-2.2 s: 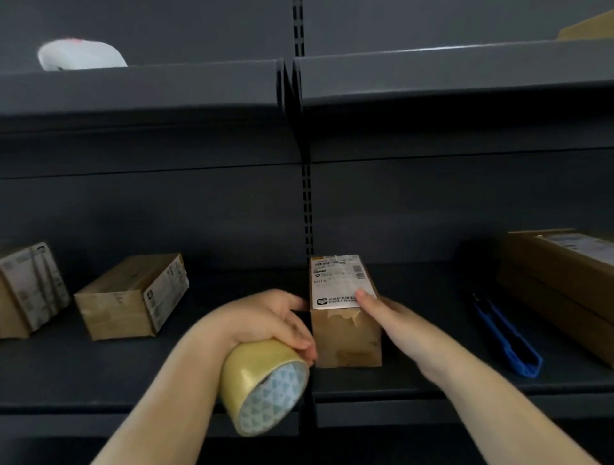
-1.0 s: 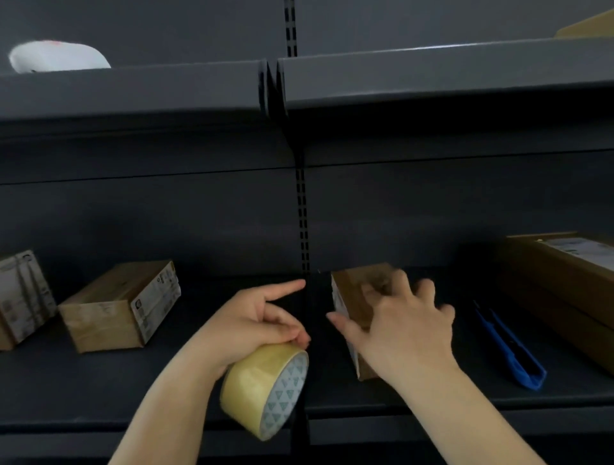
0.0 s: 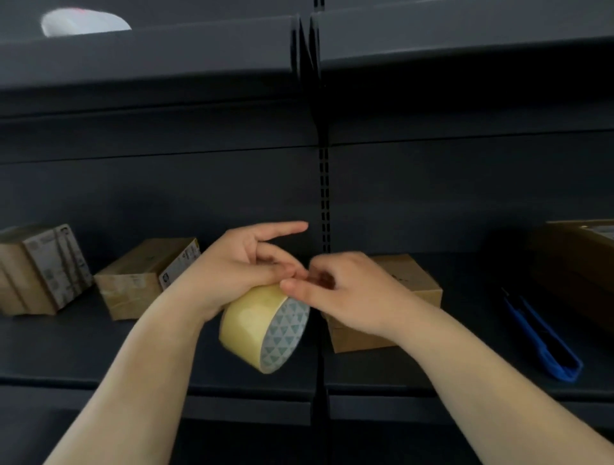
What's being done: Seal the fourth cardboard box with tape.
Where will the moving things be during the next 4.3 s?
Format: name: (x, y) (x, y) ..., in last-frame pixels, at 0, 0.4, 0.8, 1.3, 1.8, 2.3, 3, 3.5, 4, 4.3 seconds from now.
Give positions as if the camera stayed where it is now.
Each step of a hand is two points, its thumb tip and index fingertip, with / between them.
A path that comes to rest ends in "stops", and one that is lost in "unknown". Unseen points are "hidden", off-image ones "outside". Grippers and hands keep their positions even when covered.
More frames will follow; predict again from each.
small cardboard box: (384, 303) (384, 303) (384, 303) (384, 303) (384, 303) (384, 303) (384, 303) (384, 303) (381, 317) (378, 310)
roll of clear packing tape: (265, 327) (256, 322) (264, 276) (268, 269) (236, 248) (247, 272) (251, 299) (276, 318) (276, 319) (272, 307)
left hand: (298, 273)/(310, 225) (290, 271)/(305, 230) (249, 252)/(269, 246) (262, 240)/(258, 256) (245, 202)/(263, 225) (297, 237)/(292, 246) (290, 273)/(288, 281) (312, 297)/(309, 299) (312, 300)/(312, 296) (270, 269)/(294, 270)
right hand: (275, 283)/(309, 298) (267, 286)/(284, 298) (287, 239)/(303, 266) (338, 216)/(361, 247) (412, 216)/(426, 248) (453, 239)/(472, 269) (443, 276)/(456, 299) (419, 300)/(423, 312) (327, 345)/(295, 249) (327, 319)/(301, 243)

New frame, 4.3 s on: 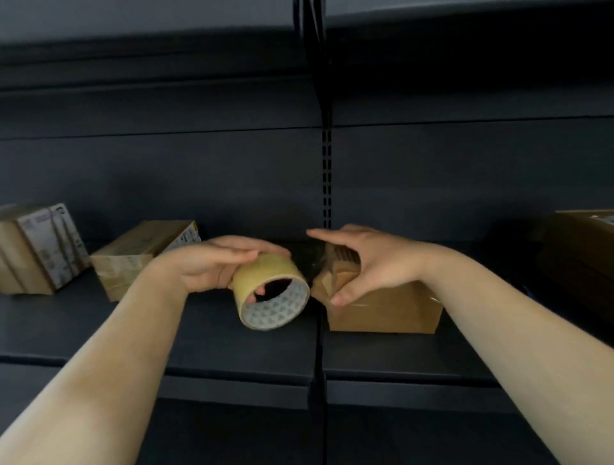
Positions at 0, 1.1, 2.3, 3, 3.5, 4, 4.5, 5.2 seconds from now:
small cardboard box: (380, 295) (385, 267) (410, 274) (378, 275) (385, 283) (388, 295) (389, 301) (387, 266)
roll of clear packing tape: (271, 291) (262, 250) (328, 277) (281, 250) (273, 288) (289, 288) (295, 282) (271, 275)
left hand: (270, 252)/(294, 254) (301, 224)/(293, 229) (363, 250)/(360, 251) (281, 212)/(289, 229) (316, 263)/(313, 270) (333, 268)/(327, 271) (317, 249)/(319, 266) (301, 236)/(314, 235)
right hand: (327, 304)/(302, 227) (379, 253)/(358, 190) (371, 262)/(360, 186) (386, 277)/(350, 199) (411, 281)/(386, 208) (391, 316)/(375, 239) (328, 310)/(310, 234) (388, 253)/(368, 195)

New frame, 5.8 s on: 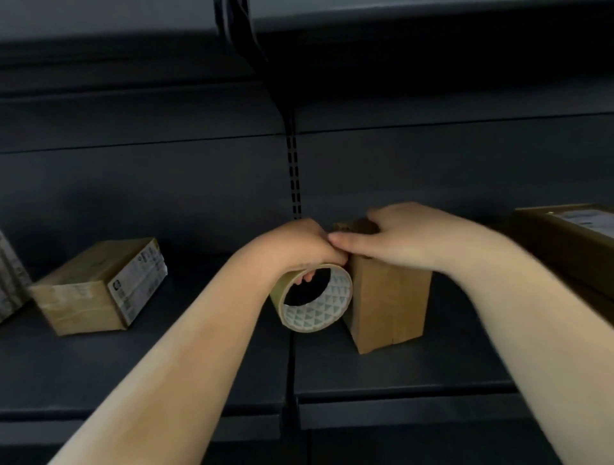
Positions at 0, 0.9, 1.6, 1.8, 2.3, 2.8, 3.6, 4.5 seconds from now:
small cardboard box: (385, 288) (382, 269) (355, 287) (353, 290) (343, 287) (328, 267) (328, 273) (328, 273)
roll of clear packing tape: (311, 296) (299, 281) (236, 310) (246, 316) (257, 328) (314, 332) (318, 330) (318, 329)
blue utility knife: (514, 323) (514, 323) (514, 323) (514, 323) (514, 323) (514, 323) (399, 265) (462, 326)
left hand: (343, 259)/(330, 269) (290, 252)/(298, 267) (276, 275)/(292, 273) (283, 288)/(299, 291) (281, 289)/(294, 284) (338, 281)/(327, 247) (335, 284)/(323, 248) (331, 281)/(324, 245)
right hand: (323, 227)/(346, 218) (366, 215)/(371, 208) (380, 243)/(376, 256) (381, 250)/(382, 253) (300, 303)/(305, 278) (340, 264)/(325, 244) (393, 275)/(374, 244) (438, 315)/(434, 324)

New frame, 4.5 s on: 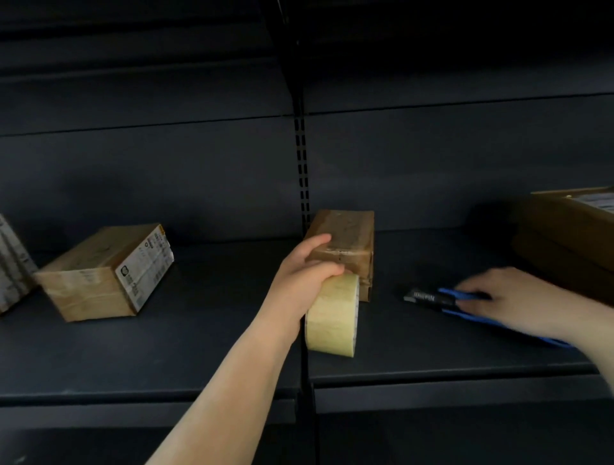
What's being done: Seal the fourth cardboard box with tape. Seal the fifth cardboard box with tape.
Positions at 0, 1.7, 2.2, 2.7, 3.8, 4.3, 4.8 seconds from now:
roll of clear packing tape: (332, 314) hidden (482, 272) (476, 263) outside stops
blue utility knife: (480, 312) hidden outside outside outside stops
large cardboard box: (568, 240) (568, 240) (568, 240) (568, 240) outside outside outside

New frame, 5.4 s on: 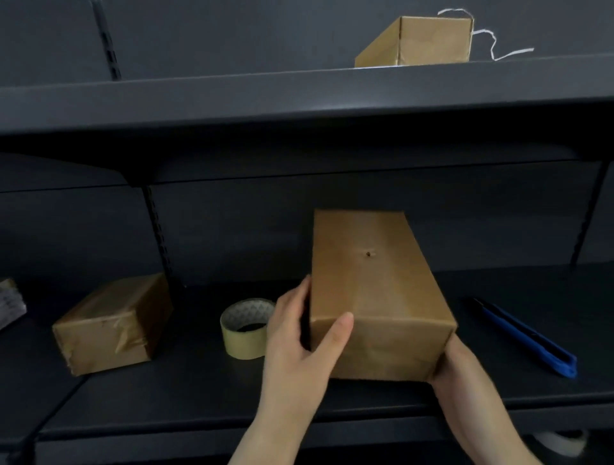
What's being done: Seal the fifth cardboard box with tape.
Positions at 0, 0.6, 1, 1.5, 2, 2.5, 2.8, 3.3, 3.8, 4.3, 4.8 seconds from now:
roll of clear packing tape: (248, 328) (256, 336) (247, 345) (254, 342) (275, 335) (295, 339) (285, 326) (288, 352) (287, 334) (297, 333) (291, 328)
large cardboard box: (378, 295) (392, 327) (388, 325) (357, 325) (352, 330) stops
left hand: (356, 323)/(323, 271) (293, 329)/(271, 305) (279, 328)/(283, 328) (280, 323)/(286, 310) (303, 310)/(286, 271) (317, 331)/(313, 278) (301, 316)/(301, 292) (283, 316)/(286, 284) (312, 329)/(307, 325) (320, 336)/(314, 331) (315, 339)/(315, 333)
right hand: (429, 317)/(407, 312) (455, 344)/(441, 267) (417, 357)/(398, 283) (342, 332)/(339, 299) (305, 333)/(292, 300) (329, 306)/(307, 296) (306, 297)/(290, 283) (301, 292)/(281, 297) (307, 335)/(307, 282) (336, 307)/(321, 286) (335, 330)/(330, 293)

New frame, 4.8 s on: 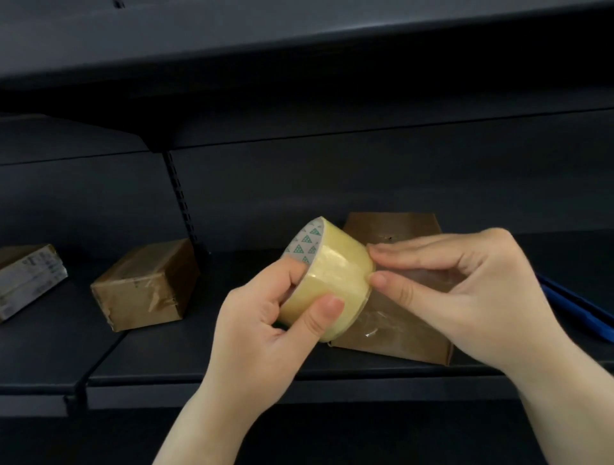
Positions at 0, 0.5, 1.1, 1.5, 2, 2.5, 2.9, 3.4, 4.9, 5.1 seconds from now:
roll of clear packing tape: (325, 278) (321, 283) (311, 282) (306, 287) (301, 285) (296, 264) (313, 343) (324, 300) (281, 263) (276, 266)
left hand: (350, 291)/(348, 287) (347, 298)/(341, 295) (336, 300)/(328, 299) (334, 298)/(327, 303) (326, 290)/(319, 299) (320, 273)/(319, 279) (297, 282)/(303, 242) (330, 268)/(344, 240) (333, 281)/(317, 267) (331, 281)/(314, 271)
right hand: (370, 284)/(363, 248) (357, 275)/(355, 249) (352, 276)/(348, 263) (352, 284)/(344, 273) (345, 287)/(336, 276) (337, 292)/(325, 272) (328, 317)/(309, 343) (328, 249)/(319, 252) (306, 261)/(302, 252) (303, 265)/(302, 266)

